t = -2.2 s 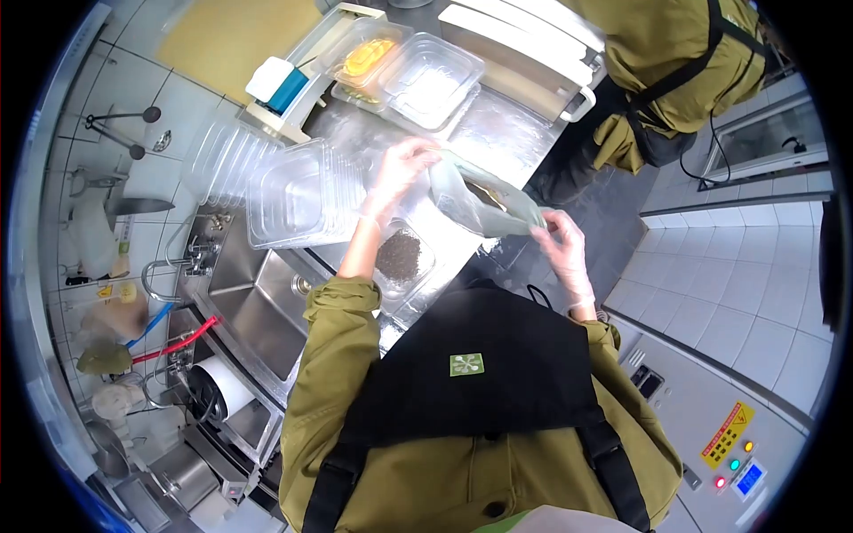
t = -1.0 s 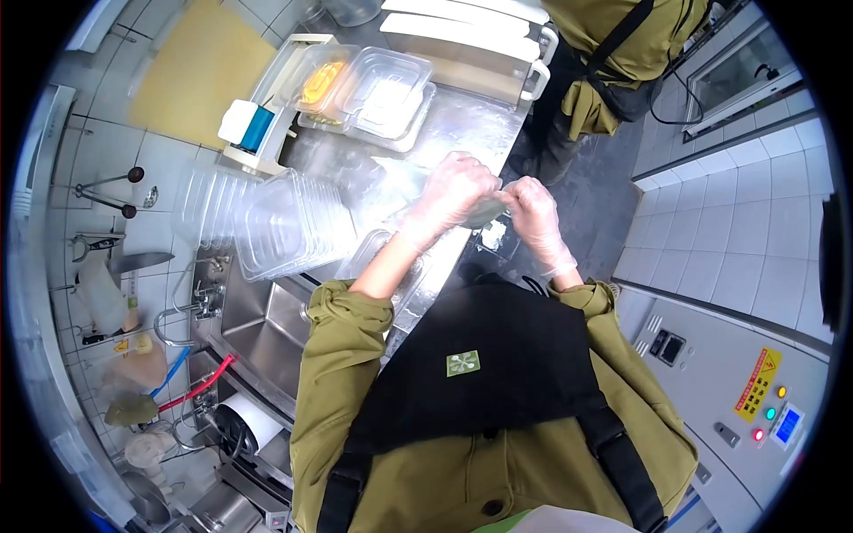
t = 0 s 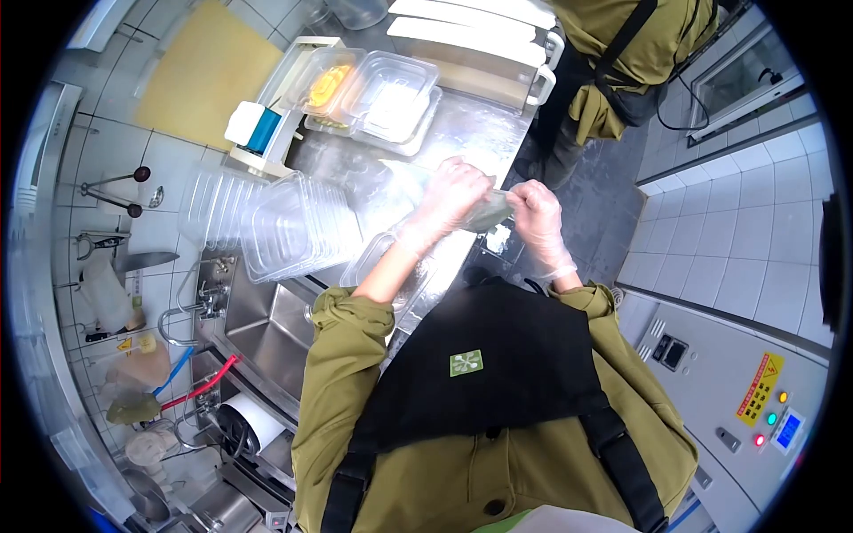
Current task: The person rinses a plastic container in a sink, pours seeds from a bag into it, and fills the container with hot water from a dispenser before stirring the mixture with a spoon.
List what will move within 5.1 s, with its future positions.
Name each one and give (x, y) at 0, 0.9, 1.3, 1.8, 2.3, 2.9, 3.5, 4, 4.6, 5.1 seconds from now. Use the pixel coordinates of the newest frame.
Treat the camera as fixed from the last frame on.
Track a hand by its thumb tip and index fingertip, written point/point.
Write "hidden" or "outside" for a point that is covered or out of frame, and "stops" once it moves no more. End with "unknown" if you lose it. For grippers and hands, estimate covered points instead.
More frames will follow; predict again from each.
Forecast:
pale green seed bag: (489, 211) (463, 210) (466, 206) (464, 212) (441, 205) (430, 203) (426, 203) (425, 204) (445, 209) (459, 204)
left hand: (485, 199)/(490, 191) (469, 184)/(471, 178) (459, 181)/(458, 178) (460, 184)/(465, 181) (424, 178)/(426, 174) (402, 173)/(404, 168) (400, 172)/(402, 170) (410, 172)/(412, 172) (436, 178)/(434, 177) (436, 176)/(439, 178)
right hand: (512, 198)/(516, 200) (482, 180)/(486, 179) (487, 182)/(490, 180) (482, 188)/(485, 189) (464, 183)/(465, 178) (438, 176)/(437, 174) (430, 175)/(427, 173) (429, 174)/(426, 171) (460, 181)/(459, 178) (495, 191)/(493, 186)

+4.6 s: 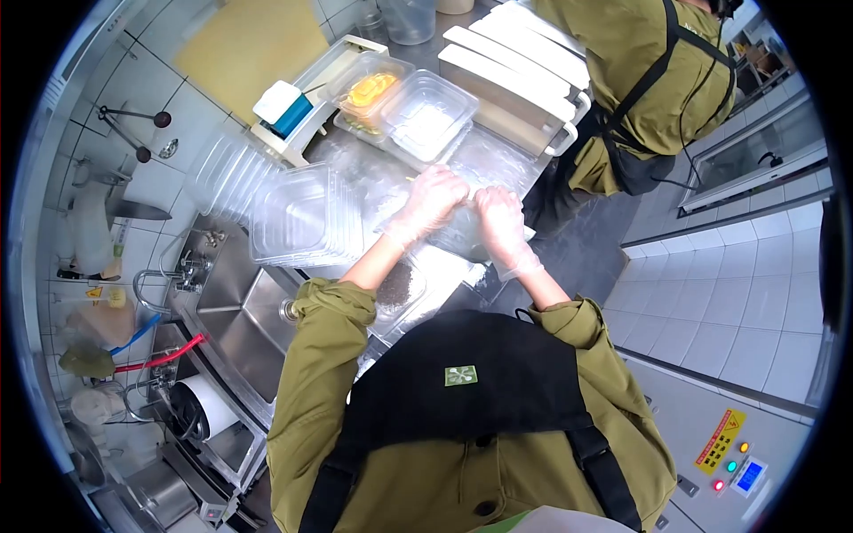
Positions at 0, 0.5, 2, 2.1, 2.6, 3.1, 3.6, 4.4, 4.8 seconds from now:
pale green seed bag: (462, 231) (477, 229) (768, 212) (769, 197) (752, 99) (722, 32) outside hidden hidden
left hand: (461, 200)/(461, 199) (461, 199)/(464, 201) (761, 188)/(765, 190) (762, 172)/(766, 174) (744, 68)/(746, 70) (704, 4)/(704, 2) (681, 11)/(681, 9) (776, 162)/(777, 160) (733, 223)/(731, 221)
right hand: (481, 208)/(481, 205) (510, 224)/(510, 219) (781, 222)/(779, 226) (784, 203)/(782, 207) (762, 106)/(763, 111) (730, 40)/(729, 36) unknown

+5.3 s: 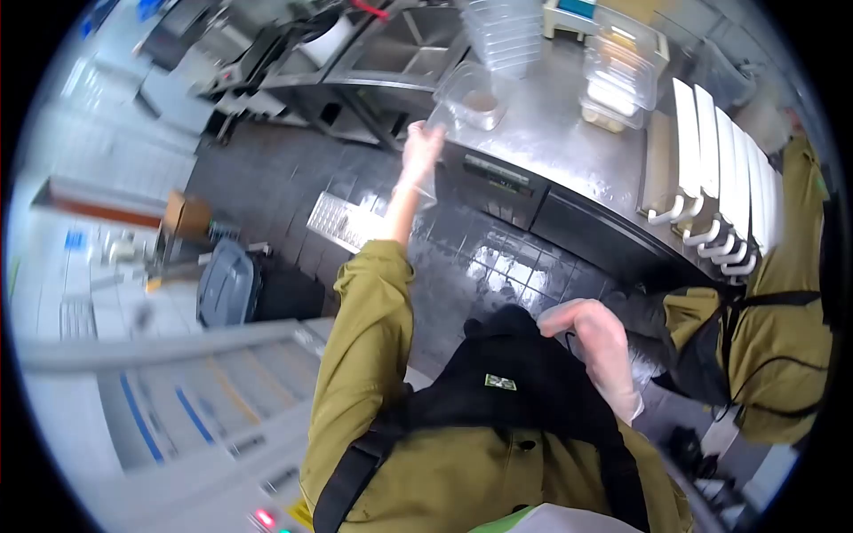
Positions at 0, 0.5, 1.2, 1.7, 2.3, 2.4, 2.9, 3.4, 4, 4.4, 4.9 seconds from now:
clear plastic container with seeds: (473, 97) (478, 101) (382, 12) (376, 20) outside outside outside outside outside outside outside
left hand: (444, 129)/(425, 125) (456, 104)/(462, 97) (362, 23)/(372, 17) (358, 32)/(365, 29) (399, 7)/(403, 7) (399, 2)/(403, 2) (399, 2)/(402, 0) (396, 3)/(401, 1) (395, 1)/outside (400, 9)/(406, 8) (398, 4)/(404, 6)
right hand: (586, 323)/(561, 326) (470, 47)/(456, 56) outside outside (458, 1)/(467, 7) (461, 1)/(466, 6) (461, 1)/(463, 4) outside/(461, 3) stops

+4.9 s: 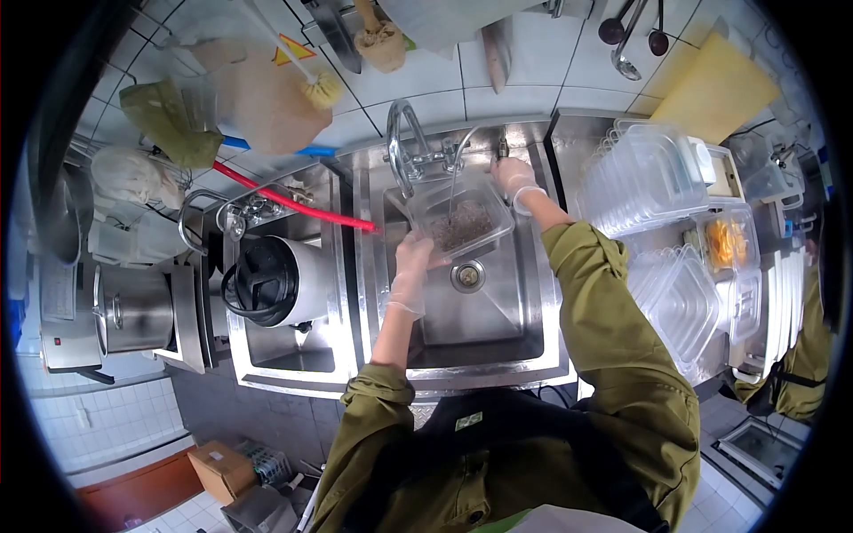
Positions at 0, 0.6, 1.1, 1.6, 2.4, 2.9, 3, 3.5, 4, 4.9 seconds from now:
clear plastic container with seeds: (460, 219) (439, 231) (363, 361) (250, 491) (170, 448) (137, 408) (136, 404) (128, 390) (128, 392) (118, 371)
left hand: (431, 241)/(428, 228) (418, 267)/(410, 248) (351, 405)/(341, 383) (263, 511)/(255, 501) (178, 466)/(175, 460) (141, 426)/(142, 423) (139, 419)/(141, 418) (128, 399)/(131, 397) (131, 406)/(131, 402) (115, 381)/(117, 378)
right hand: (492, 160)/(502, 172) (499, 162)/(504, 173) (394, 308)/(404, 329) (237, 471)/(246, 471) (111, 398)/(108, 389) (56, 254)/(48, 244) (57, 234)/(49, 226) (58, 227)/(52, 215) (45, 261)/(44, 256) (144, 391)/(144, 387)

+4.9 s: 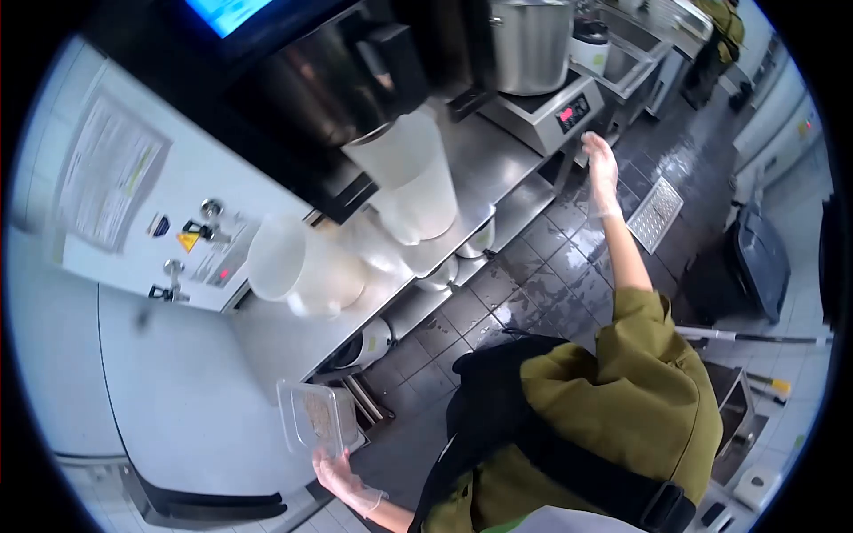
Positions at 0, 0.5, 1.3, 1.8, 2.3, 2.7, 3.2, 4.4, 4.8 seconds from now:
clear plastic container with seeds: (319, 418) (327, 430) (302, 376) (219, 327) (214, 322) (228, 405) (258, 392) (223, 254) (221, 256)
translucent plastic pitcher: (305, 268) (305, 268) (305, 268) (305, 268) (290, 263) (237, 306) (221, 320) stops
left hand: (321, 454)/(315, 449) (328, 452)/(330, 454) (301, 416)/(299, 408) (212, 355)/(213, 345) (203, 349)/(208, 341) (221, 437)/(220, 427) (246, 421)/(246, 406) (218, 279)/(219, 268) (217, 280)/(219, 269)
right hand: (590, 145)/(586, 134) (579, 116)/(584, 102) (545, 193)/(543, 196) (268, 288)/(276, 285) (301, 312)/(302, 301) (259, 334)/(257, 323) (201, 280)/(203, 275) (191, 235)/(187, 230) (188, 238)/(184, 233)

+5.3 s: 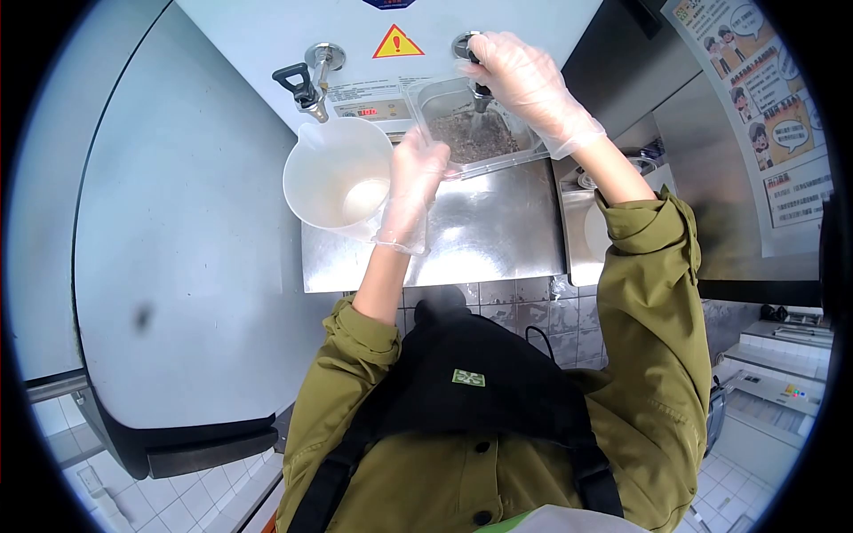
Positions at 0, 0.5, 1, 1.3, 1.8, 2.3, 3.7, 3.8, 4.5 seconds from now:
clear plastic container with seeds: (476, 127) (477, 128) (480, 126) (479, 125) (479, 127) (489, 167) (730, 387) (742, 381) (786, 320)
black dispenser tap handle: (475, 52) (475, 52) (476, 51) (476, 50) (477, 50) (495, 61) hidden hidden hidden
left hand: (441, 149)/(445, 133) (443, 151)/(447, 136) (445, 150)/(450, 135) (445, 150)/(449, 133) (445, 150)/(448, 131) (449, 190)/(450, 163) (737, 333)/(730, 328) (750, 327)/(743, 322) (786, 290)/(780, 287)
right hand: (477, 67)/(483, 57) (473, 66)/(482, 57) (476, 66)/(485, 58) (471, 66)/(481, 54) (473, 64)/(485, 51) (575, 142)/(586, 129) (730, 405)/(725, 410) (741, 398)/(736, 404) (787, 333)/(785, 334)

